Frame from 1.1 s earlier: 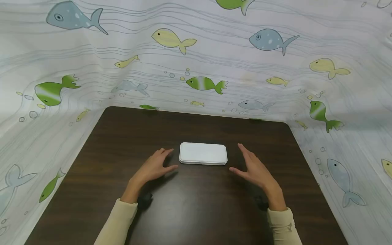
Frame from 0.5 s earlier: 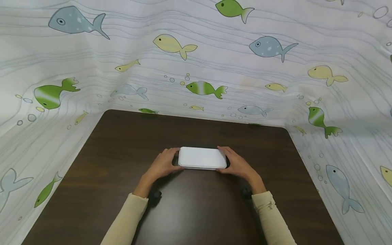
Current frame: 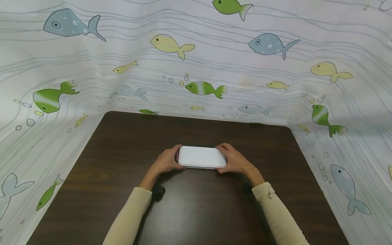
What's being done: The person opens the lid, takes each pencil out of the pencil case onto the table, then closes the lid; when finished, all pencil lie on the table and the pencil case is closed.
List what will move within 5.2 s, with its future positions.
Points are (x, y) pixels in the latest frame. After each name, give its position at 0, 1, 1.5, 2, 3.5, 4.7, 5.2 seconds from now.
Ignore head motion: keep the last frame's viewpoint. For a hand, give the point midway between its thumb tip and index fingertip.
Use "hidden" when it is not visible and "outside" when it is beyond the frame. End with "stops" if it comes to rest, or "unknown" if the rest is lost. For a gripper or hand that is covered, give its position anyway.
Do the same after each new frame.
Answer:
white hinged pencil case: (202, 157) (203, 155) (204, 149) stops
yellow pencil: hidden (202, 153) (202, 153) (202, 153) (202, 154) (239, 152) (255, 151)
right hand: (213, 159) (217, 151) (218, 133) (222, 131) (209, 157) (248, 155) (266, 154)

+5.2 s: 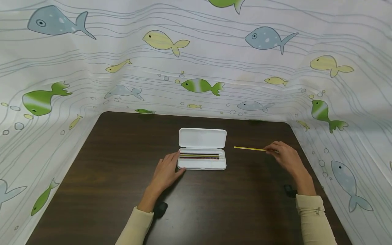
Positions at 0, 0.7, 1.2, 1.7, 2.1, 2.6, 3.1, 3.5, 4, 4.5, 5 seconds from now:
yellow pencil: (254, 149) (252, 153) (252, 155) (251, 155) (250, 155) stops
right hand: (265, 152) (261, 156) (260, 158) (260, 159) (260, 159) (261, 156) (252, 147) (232, 144) (213, 147) (210, 152) (208, 157)

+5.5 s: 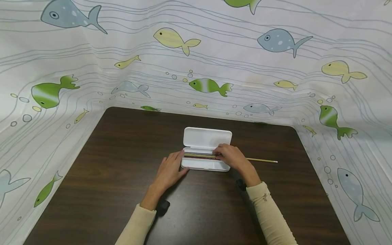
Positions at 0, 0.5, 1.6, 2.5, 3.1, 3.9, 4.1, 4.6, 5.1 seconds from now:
dark pencil: (205, 154) (205, 155) (219, 150) (254, 154) (259, 157) (260, 163) stops
right hand: (212, 158) (212, 159) (228, 153) (263, 158) (268, 161) (266, 166) (266, 166) (265, 166) (264, 162)

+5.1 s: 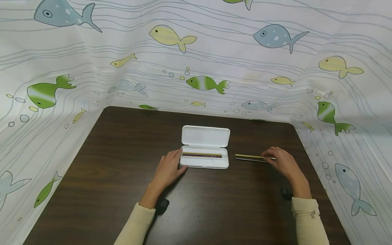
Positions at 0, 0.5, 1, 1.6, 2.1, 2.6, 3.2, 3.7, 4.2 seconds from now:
yellow pencil: (203, 154) (203, 154) (203, 154) (203, 154) (203, 154) (204, 151) (227, 152) (258, 160) (263, 162)
right hand: (262, 159) (235, 150) (213, 153) (210, 155) (209, 156) (210, 154) (235, 155) (265, 163) (271, 166)

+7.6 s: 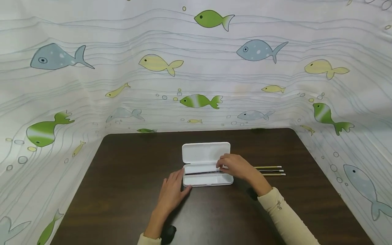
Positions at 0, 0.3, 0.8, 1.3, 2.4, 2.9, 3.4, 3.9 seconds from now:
dark patterned pencil: (206, 173) (206, 172) (206, 171) (207, 166) (267, 167) (265, 169) (263, 175) (262, 176)
right hand: (217, 171) (213, 172) (212, 173) (216, 167) (278, 171) (276, 172) (272, 178) (272, 178)

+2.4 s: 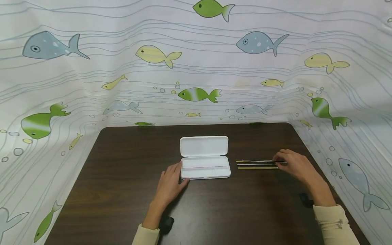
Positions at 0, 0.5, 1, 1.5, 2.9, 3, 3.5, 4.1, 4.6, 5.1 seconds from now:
dark patterned pencil: (265, 161) (262, 163) (260, 170) (260, 170) stops
right hand: (275, 165) (273, 166) (269, 172) (269, 173) (255, 160) (250, 158) (226, 157) (216, 161) (214, 165) (213, 165)

